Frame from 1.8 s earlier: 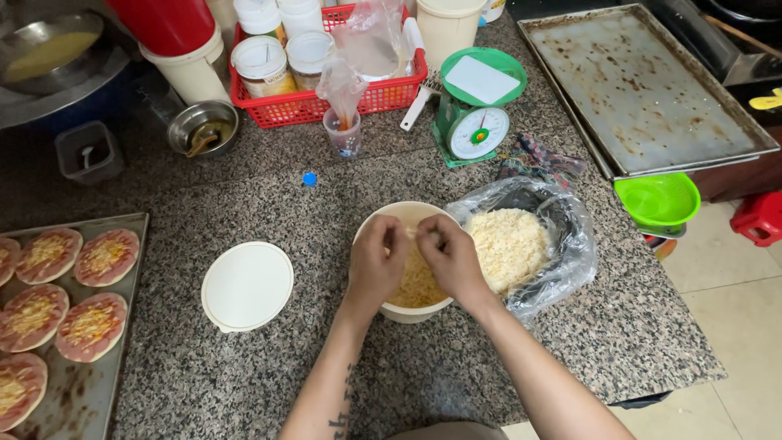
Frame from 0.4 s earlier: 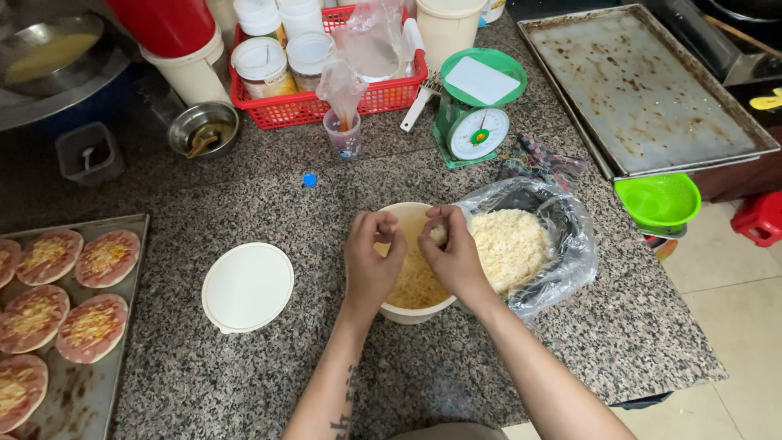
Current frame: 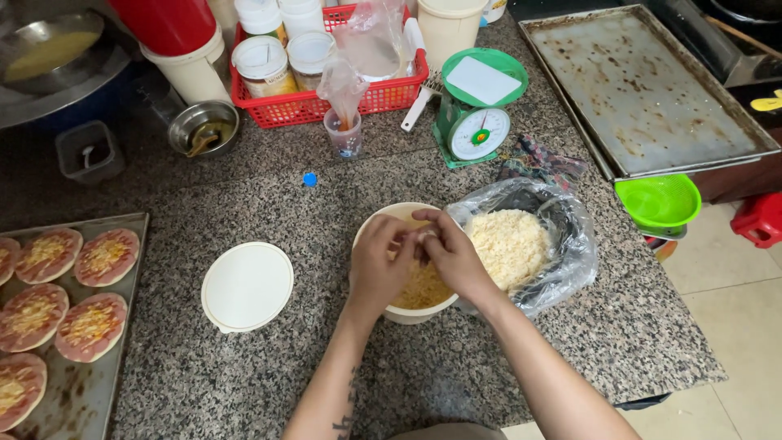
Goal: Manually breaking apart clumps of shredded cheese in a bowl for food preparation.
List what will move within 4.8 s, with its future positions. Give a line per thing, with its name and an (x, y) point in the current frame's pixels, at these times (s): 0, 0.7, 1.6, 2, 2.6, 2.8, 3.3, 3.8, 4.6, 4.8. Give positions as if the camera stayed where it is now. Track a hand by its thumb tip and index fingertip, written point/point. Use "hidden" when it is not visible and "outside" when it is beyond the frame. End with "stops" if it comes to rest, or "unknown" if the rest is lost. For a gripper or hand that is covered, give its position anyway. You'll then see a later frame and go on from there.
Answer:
clump of shredded cheese: (419, 248) (424, 229) (413, 229) (438, 233) (423, 247) (418, 241) (413, 230) (421, 233) (425, 225) (419, 227)
left hand: (414, 235)/(416, 234) (387, 222)/(393, 225) (402, 229)/(402, 225) (396, 226)/(403, 234) (413, 242)/(411, 230) (412, 236)/(410, 238) (400, 226)/(403, 231) (391, 223)/(399, 227) (387, 224)/(393, 227) (415, 232)/(410, 232)
right hand: (428, 237)/(414, 215) (432, 228)/(421, 214) (419, 234)/(414, 236) (424, 232)/(420, 232) (430, 233)/(428, 209) (428, 239)/(419, 213) (426, 231)/(418, 238) (435, 231)/(419, 222) (431, 228)/(425, 235) (422, 232)/(417, 239)

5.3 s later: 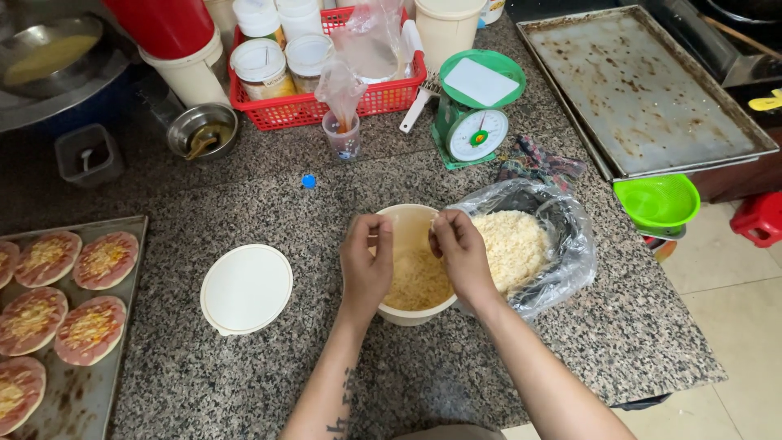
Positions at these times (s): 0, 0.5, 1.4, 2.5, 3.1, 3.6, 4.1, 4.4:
clump of shredded cheese: (434, 221) (421, 230) (411, 234) (435, 225) (426, 236) (409, 235) (418, 228) (411, 231)
left hand: (386, 224)/(391, 227) (391, 225)/(397, 229) (409, 238)/(407, 241) (385, 224)/(390, 232) (415, 237)/(411, 228) (405, 232)/(410, 229) (388, 224)/(394, 231) (410, 235)/(408, 238)
right hand: (438, 220)/(430, 227) (431, 227)/(424, 232) (414, 238)/(412, 240) (440, 223)/(436, 228) (427, 239)/(420, 208) (414, 241)/(406, 240) (422, 233)/(414, 237) (414, 238)/(413, 237)

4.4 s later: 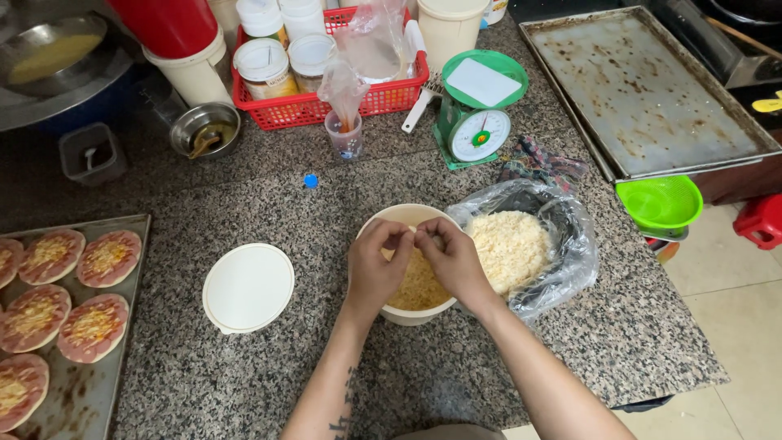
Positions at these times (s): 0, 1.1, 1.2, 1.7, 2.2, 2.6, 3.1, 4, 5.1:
clump of shredded cheese: (413, 230) (410, 232) (412, 233) (415, 228) (431, 221) (413, 233) (427, 225) (431, 246) (417, 240)
left hand: (412, 234)/(410, 237) (411, 236)/(408, 239) (406, 234)/(405, 237) (410, 231)/(409, 233) (386, 227)/(390, 231) (409, 233)/(407, 237) (399, 227)/(404, 240) (411, 237)/(407, 233) (409, 232)/(411, 234)
right hand: (416, 237)/(415, 237) (415, 237)/(414, 240) (420, 235)/(417, 239) (423, 231)/(419, 235) (437, 222)/(429, 228) (416, 236)/(415, 239) (436, 223)/(426, 227) (444, 220)/(436, 205) (427, 236)/(414, 223)

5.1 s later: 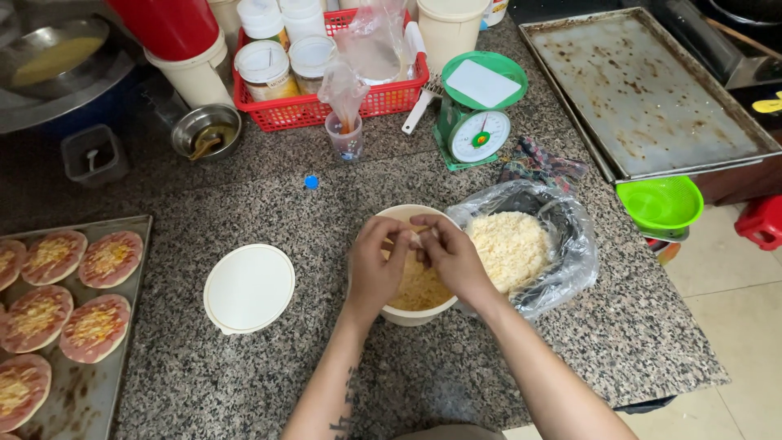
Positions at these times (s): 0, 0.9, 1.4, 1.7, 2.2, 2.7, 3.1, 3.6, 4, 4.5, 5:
clump of shredded cheese: (415, 240) (414, 232) (413, 233) (417, 229) (424, 227) (425, 228) (412, 235) (411, 234) (421, 230) (417, 232) (434, 241)
left hand: (407, 232)/(409, 234) (405, 231)/(405, 236) (408, 231)/(409, 236) (414, 235)/(410, 235) (402, 228)/(406, 238) (397, 231)/(400, 241) (414, 239)/(410, 243) (404, 236)/(405, 240) (387, 231)/(392, 236) (396, 229)/(400, 232) (394, 228)/(404, 228)
right hand: (425, 235)/(413, 223) (422, 233)/(416, 239) (421, 233)/(416, 240) (424, 231)/(418, 235) (430, 227)/(424, 234) (429, 225)/(423, 231) (415, 235)/(414, 241) (411, 244)/(410, 242) (424, 234)/(420, 234) (422, 235)/(418, 238) (410, 248)/(415, 234)

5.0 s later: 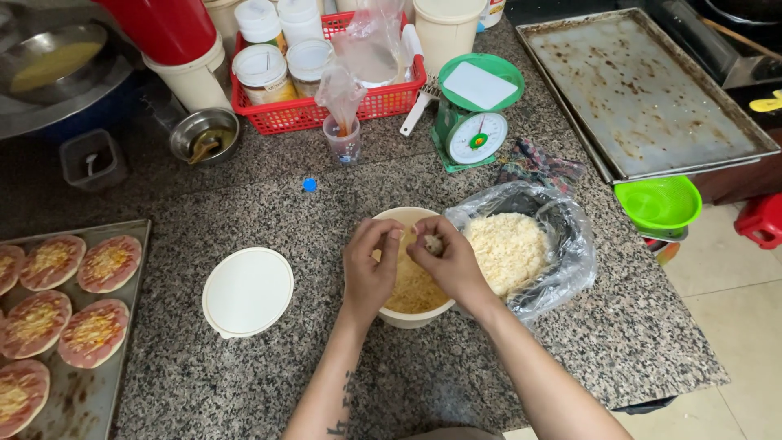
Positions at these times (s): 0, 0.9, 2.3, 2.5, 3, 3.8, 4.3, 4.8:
clump of shredded cheese: (431, 242) (429, 243) (418, 238) (409, 238) stops
left hand: (392, 229)/(402, 229) (408, 240)/(409, 242) (397, 228)/(402, 231) (395, 227)/(400, 234) (386, 225)/(394, 235) (401, 232)/(405, 236) (392, 231)/(393, 230) (404, 234)/(404, 241)
right hand: (408, 249)/(412, 235) (410, 244)/(413, 245) (425, 241)/(415, 220) (417, 239)/(406, 231) (425, 232)/(418, 233) (422, 232)/(410, 234) (416, 234)/(409, 238) (409, 245)/(409, 243)

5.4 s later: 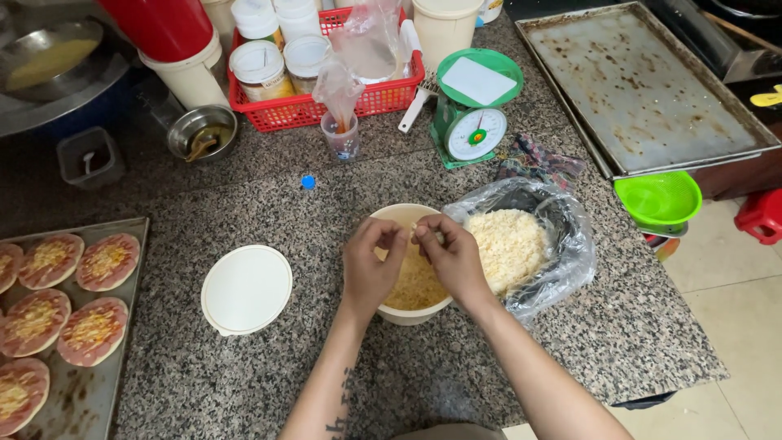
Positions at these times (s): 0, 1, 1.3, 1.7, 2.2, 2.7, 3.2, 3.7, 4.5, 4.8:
clump of shredded cheese: (414, 229) (436, 237) (424, 238) (422, 236) (420, 247) (415, 234) (420, 232) (408, 233) (421, 229) (414, 233)
left hand: (406, 231)/(404, 235) (393, 229)/(393, 239) (415, 247)/(417, 235) (396, 227)/(401, 228) (414, 244)/(415, 242) (408, 234)/(411, 226) (384, 225)/(391, 232) (400, 229)/(401, 234) (385, 229)/(389, 232) (410, 235)/(407, 237)
right hand: (421, 228)/(415, 231) (413, 241)/(423, 229) (424, 242)/(417, 205) (428, 238)/(418, 213) (424, 237)/(413, 211) (416, 238)/(411, 227) (428, 228)/(422, 226) (414, 236)/(410, 237) stops

